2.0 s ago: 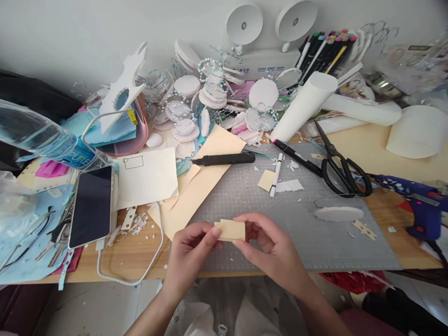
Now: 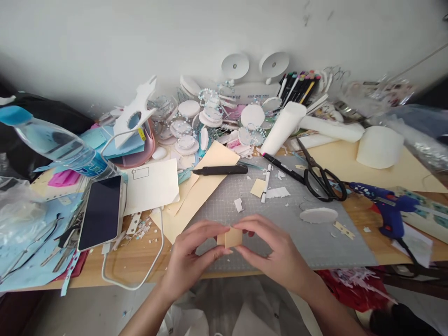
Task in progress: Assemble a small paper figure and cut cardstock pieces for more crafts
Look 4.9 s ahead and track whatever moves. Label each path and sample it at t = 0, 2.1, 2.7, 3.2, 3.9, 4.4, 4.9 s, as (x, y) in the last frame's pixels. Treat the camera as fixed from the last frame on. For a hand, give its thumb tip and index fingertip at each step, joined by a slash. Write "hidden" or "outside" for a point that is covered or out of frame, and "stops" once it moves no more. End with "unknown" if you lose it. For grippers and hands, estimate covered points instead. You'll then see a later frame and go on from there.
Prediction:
small tan cardstock rectangle: (233, 238) (214, 215) stops
flattened white tissue roll: (283, 128) (324, 160) (337, 123) (290, 129) (299, 130) stops
pink-stained tissue scrap: (233, 140) (233, 140) (233, 140) (237, 140) (234, 121) (242, 182) (234, 129)
right hand: (240, 245)/(233, 232) (358, 188)/outside (341, 132)/(367, 93) (295, 129)/(300, 104) (308, 178)/(313, 156) (250, 168)/(257, 175) (251, 202)/(249, 205)

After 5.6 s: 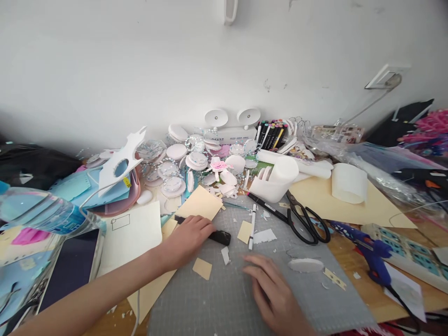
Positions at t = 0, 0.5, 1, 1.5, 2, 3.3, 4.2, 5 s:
small tan cardstock rectangle: (202, 269) (202, 269) (202, 269) (202, 269) (202, 269) (202, 269) (202, 269) (251, 271)
smiley-face paper figure: (228, 189) (228, 189) (216, 197) (209, 236) (218, 209) (223, 196) stops
black utility knife: (209, 232) (205, 243) (201, 244) (200, 244) (198, 244) (195, 249) (243, 231) (243, 231)
long cream cardstock strip: (178, 246) (166, 264) (161, 269) (158, 271) (158, 271) (158, 271) (168, 248) (181, 238)
small white foam scrap: (225, 255) (225, 255) (225, 255) (225, 255) (225, 255) (225, 255) (225, 255) (229, 264)
left hand: (202, 236)/(217, 233) (198, 247)/(204, 231) (198, 250)/(203, 228) (209, 241)/(210, 241) (217, 205)/(215, 213) (176, 304)/(181, 290) (153, 295)/(174, 272) (231, 274)/(228, 264)
right hand: (258, 280)/(243, 275) (246, 232)/(234, 228) (215, 195)/(218, 194) (220, 217)/(223, 213) (247, 224)/(242, 214) (215, 253)/(207, 244) (227, 267)/(221, 258) (255, 271)/(254, 269)

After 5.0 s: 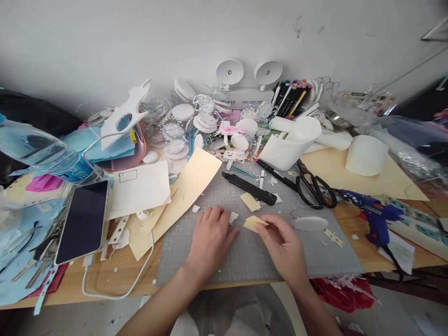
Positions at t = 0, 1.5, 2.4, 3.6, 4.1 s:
small tan cardstock rectangle: hidden (224, 246) (236, 246) (235, 250) hidden
small tan cardstock rectangle: (254, 224) (245, 255) (240, 255) (239, 259) (236, 244)
small white foam scrap: (233, 217) (234, 248) (229, 252) hidden hidden
left hand: (235, 226)/(232, 219) (230, 248)/(227, 243) (230, 255)/(232, 246) (236, 262)/(243, 242) (232, 248)/(234, 239)
right hand: (259, 222)/(258, 222) (250, 242)/(248, 251) (239, 253)/(244, 254) (237, 251)/(246, 257) (239, 249)/(236, 243)

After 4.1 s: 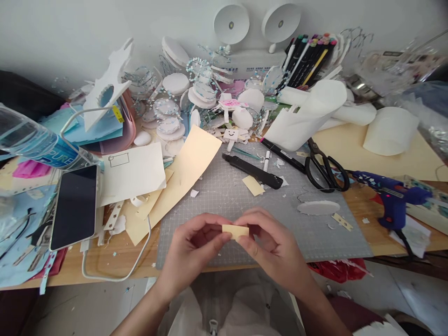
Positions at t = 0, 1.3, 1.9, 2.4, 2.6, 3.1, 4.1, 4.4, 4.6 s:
small tan cardstock rectangle: hidden (236, 235) (217, 216) (214, 218) stops
small tan cardstock rectangle: (235, 231) (237, 244) (242, 204) (239, 200) stops
flattened white tissue roll: (308, 115) (308, 115) (308, 115) (308, 115) (308, 115) (302, 114) (169, 278) (187, 267) (194, 263)
white square tissue sheet: hidden hidden hidden hidden hidden hidden (261, 284) (289, 231) (300, 209)
left hand: (230, 235)/(233, 226) (229, 255)/(237, 242) (212, 219)/(217, 214) (194, 220)/(205, 210) (168, 218)/(178, 207) (171, 242)/(186, 233) (162, 281)/(189, 232) unknown
right hand: (238, 236)/(234, 231) (248, 250)/(241, 239) (248, 207)/(247, 201) (274, 237)/(259, 227) (371, 204)/(375, 194) (315, 90)/(334, 80) (256, 250)/(255, 264) unknown

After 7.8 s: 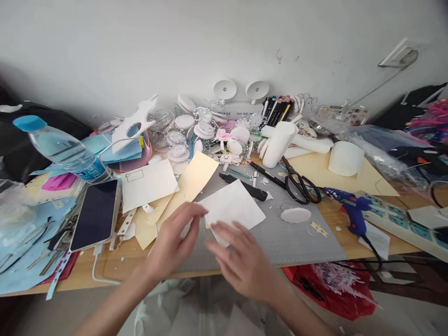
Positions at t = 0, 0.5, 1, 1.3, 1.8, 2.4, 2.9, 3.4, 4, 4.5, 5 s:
small tan cardstock rectangle: (213, 222) (213, 222) (214, 220) (210, 219) (208, 217) (199, 217) (195, 217) stops
black utility knife: (249, 189) (249, 189) (249, 189) (249, 189) (249, 189) (249, 189) (249, 189) (249, 189) (249, 189) (236, 183) (259, 176)
white square tissue sheet: (232, 209) (244, 206) (241, 238) (232, 246) stops
flat white oval cutout: (295, 216) (295, 216) (295, 216) (295, 216) (295, 216) (295, 216) (296, 214) (309, 183) (215, 158) hidden hidden
left hand: (201, 220)/(211, 215) (184, 237)/(191, 231) (210, 223)/(215, 218) (199, 223)/(211, 218) (204, 217)/(206, 219) (197, 214)/(202, 214) (214, 253)/(226, 235) (208, 251)/(220, 231) (205, 252)/(220, 231) (205, 255)/(221, 237) (204, 253)/(218, 245)
right hand: (212, 263)/(197, 244) (265, 227)/(258, 220) (269, 277)/(255, 257) (238, 276)/(225, 256) (244, 279)/(229, 259) (243, 274)/(229, 260) (295, 219)/(305, 209) (312, 193)/(312, 193) (225, 162)/(220, 164) (236, 176)/(232, 172) (254, 182)/(252, 190)

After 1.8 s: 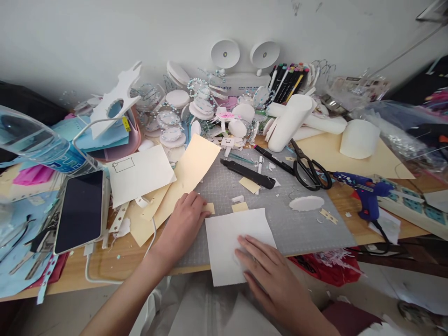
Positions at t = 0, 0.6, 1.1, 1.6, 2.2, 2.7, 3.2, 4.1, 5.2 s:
small tan cardstock rectangle: (209, 208) (199, 209) (195, 209) (195, 209) (195, 209) (195, 209) (195, 209) (195, 209) (199, 209)
black utility knife: (249, 174) (249, 174) (249, 174) (249, 174) (249, 174) (239, 170) (266, 161) (292, 207) (296, 197)
flat white oval cutout: (307, 203) (307, 203) (306, 203) (326, 169) (218, 142) hidden hidden hidden hidden
left hand: (205, 209)/(207, 211) (197, 207)/(203, 206) (218, 248)/(231, 228) (211, 245)/(224, 223) (207, 247)/(224, 224) (208, 250)/(224, 230) (207, 249)/(222, 239) (230, 237)/(236, 221) (196, 215)/(202, 201)
right hand: (250, 271)/(234, 253) (249, 267)/(234, 254) (307, 209)/(319, 197) (330, 181)/(331, 181) (231, 147)/(225, 149) (240, 163)/(235, 158) (263, 170)/(259, 178) (292, 203)/(281, 204) (224, 208)/(226, 213)

